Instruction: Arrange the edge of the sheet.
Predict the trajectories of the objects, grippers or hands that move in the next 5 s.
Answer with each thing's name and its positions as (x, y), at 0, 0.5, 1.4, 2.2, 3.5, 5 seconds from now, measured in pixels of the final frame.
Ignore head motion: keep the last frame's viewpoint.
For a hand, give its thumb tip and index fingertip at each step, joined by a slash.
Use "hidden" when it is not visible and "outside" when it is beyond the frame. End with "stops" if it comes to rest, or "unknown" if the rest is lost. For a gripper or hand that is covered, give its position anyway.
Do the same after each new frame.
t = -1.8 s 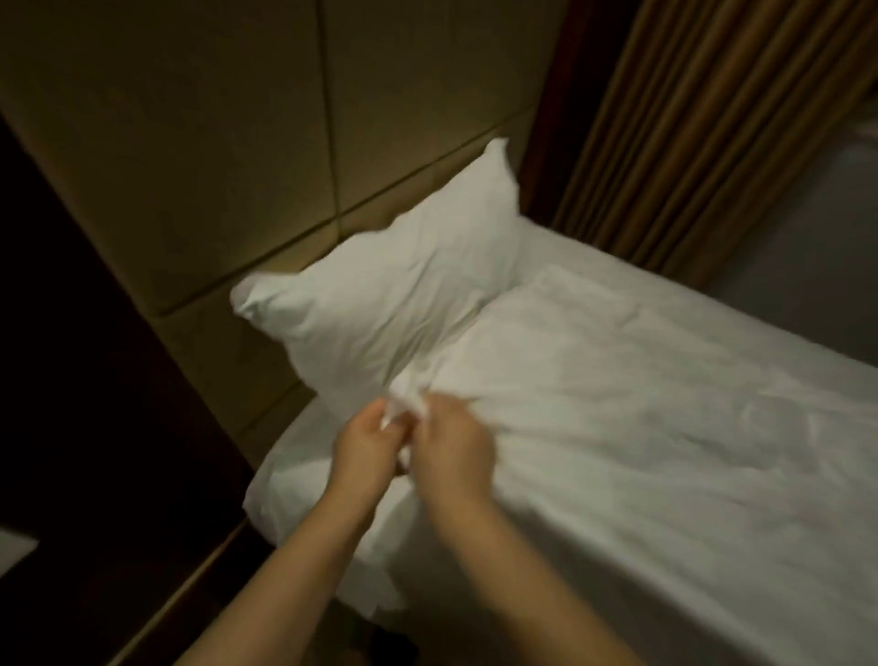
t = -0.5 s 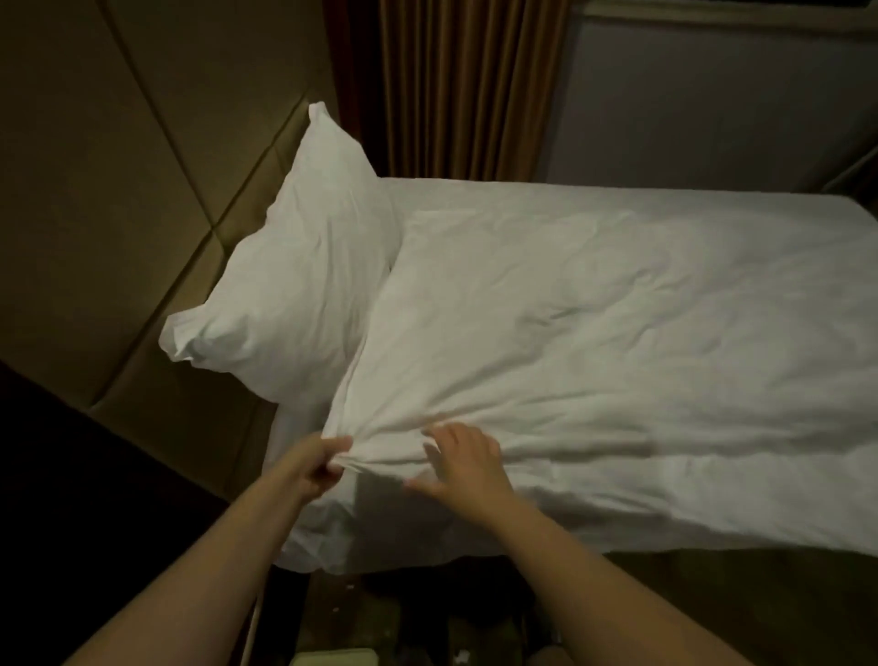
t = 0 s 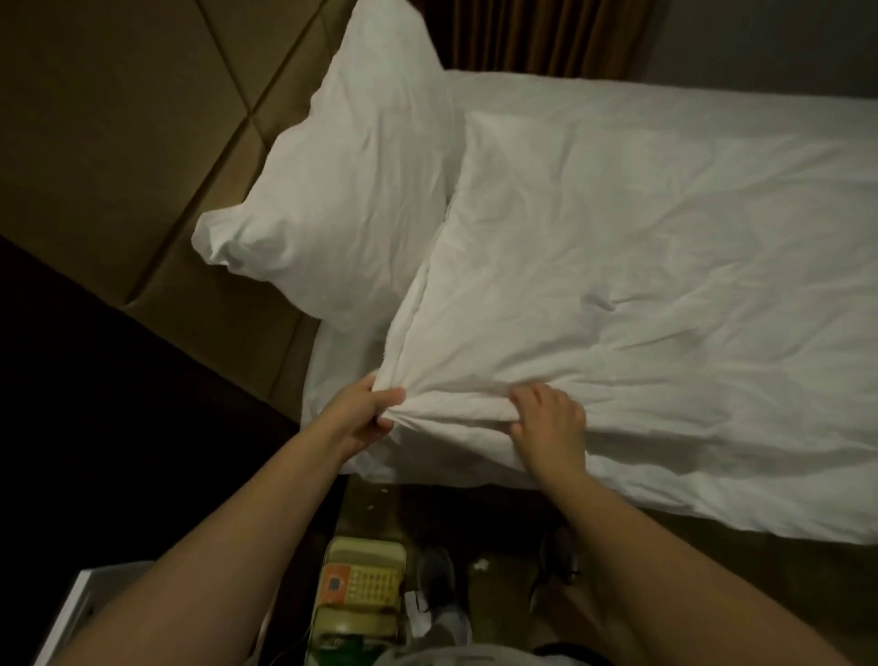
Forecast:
white duvet sheet: (672, 295) (665, 321) (664, 362) (627, 307) (577, 183) (581, 176)
left hand: (401, 396)/(404, 384) (378, 423)/(387, 422) (391, 490)/(402, 479) (406, 380)/(389, 372) (499, 162)/(475, 150) (489, 63)/(467, 44)
right hand: (514, 445)/(515, 413) (507, 457)/(511, 467) (413, 500)/(407, 468) (447, 376)/(431, 344) (476, 113)/(495, 100) (508, 49)/(508, 31)

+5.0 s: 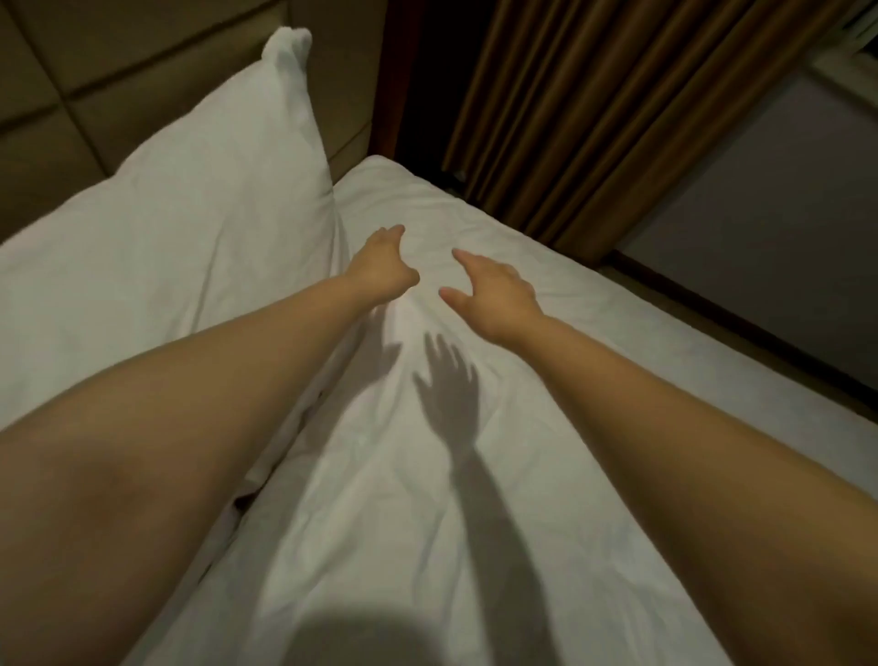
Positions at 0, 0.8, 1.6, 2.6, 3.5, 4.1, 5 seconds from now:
white duvet sheet: (480, 529) outside outside outside outside outside outside
left hand: (414, 274)/(396, 223) outside outside outside outside outside outside
right hand: (441, 282)/(457, 243) outside outside outside outside outside outside

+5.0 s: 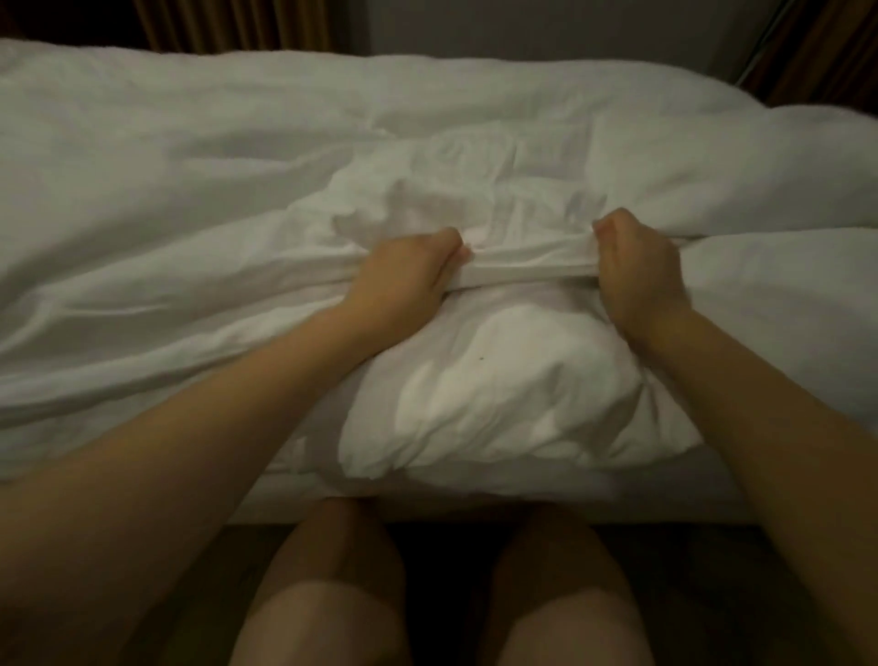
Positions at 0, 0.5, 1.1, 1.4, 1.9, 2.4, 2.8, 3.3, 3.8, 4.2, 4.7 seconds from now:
white duvet sheet: (384, 227) (457, 271) (463, 305) (512, 283) (479, 288) (468, 298) (500, 278) (840, 294) (855, 265) (863, 265) (847, 259)
left hand: (470, 240)/(448, 256) (504, 426)/(474, 426) (498, 479)/(466, 480) (480, 446)/(521, 403) (469, 456)/(497, 446) (497, 429)/(506, 410) (512, 456)/(511, 455) outside outside/(863, 250) outside outside
right hand: (600, 214)/(602, 229) (645, 365)/(647, 364) (637, 415)/(656, 434) (663, 464)/(668, 464) (614, 448)/(610, 427) (619, 424)/(621, 442) (594, 439)/(596, 444) outside outside outside outside

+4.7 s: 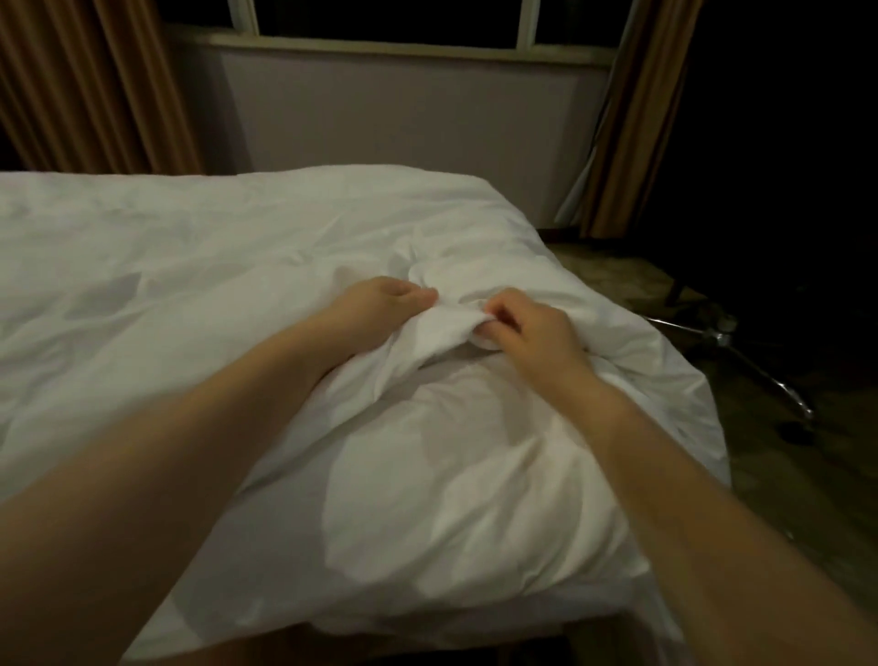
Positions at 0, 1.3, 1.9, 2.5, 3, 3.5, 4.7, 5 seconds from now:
white duvet sheet: (302, 357) (373, 385) (462, 414) (487, 408) (514, 379) (530, 387) (543, 378) (573, 362)
left hand: (437, 291)/(433, 319) (647, 500)/(631, 444) (657, 598)/(642, 588) (718, 626)/(744, 531) (732, 629)/(787, 527) (739, 542)/(732, 513) (777, 573)/(774, 555) outside/(864, 467)
right hand: (474, 316)/(481, 324) (689, 410)/(676, 435) (719, 547)/(712, 558) (738, 555)/(744, 542) (726, 558)/(731, 522) (739, 572)/(772, 568) (775, 439)/(781, 470) (792, 448)/(827, 429)

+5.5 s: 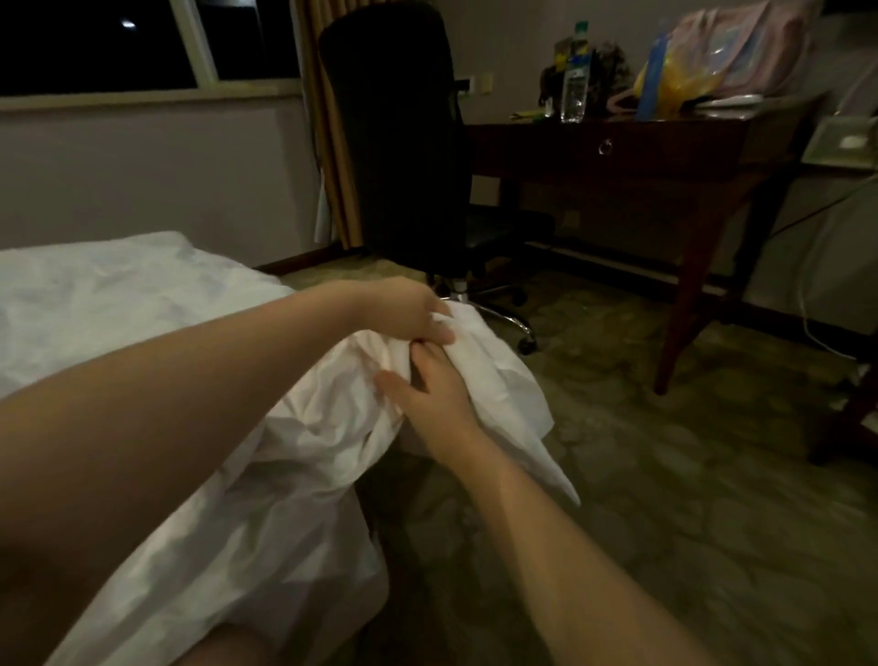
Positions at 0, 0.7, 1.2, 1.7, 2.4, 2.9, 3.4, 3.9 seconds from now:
white duvet sheet: (206, 481) (298, 372) (296, 300) (92, 107) outside hidden hidden outside
left hand: (457, 333)/(456, 321) (517, 401)/(518, 394) (496, 225)/(471, 262) (366, 31)/(365, 71) outside outside outside outside
right hand: (379, 365)/(389, 341) (545, 348)/(524, 365) (488, 276)/(496, 264) (355, 121)/(361, 134) outside outside outside outside

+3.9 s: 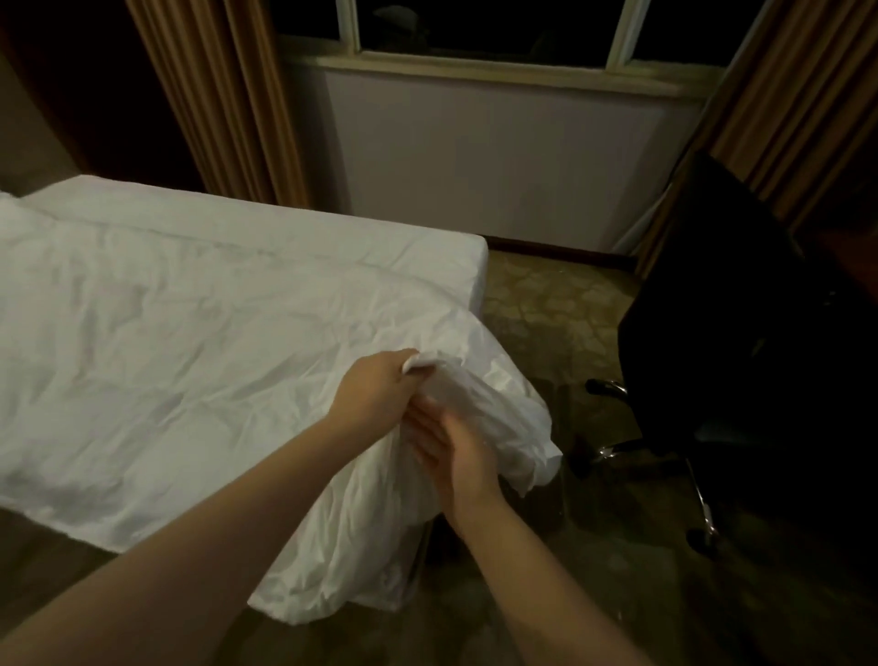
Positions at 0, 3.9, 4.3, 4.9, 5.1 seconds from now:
white duvet sheet: (219, 371) hidden (106, 356) outside outside

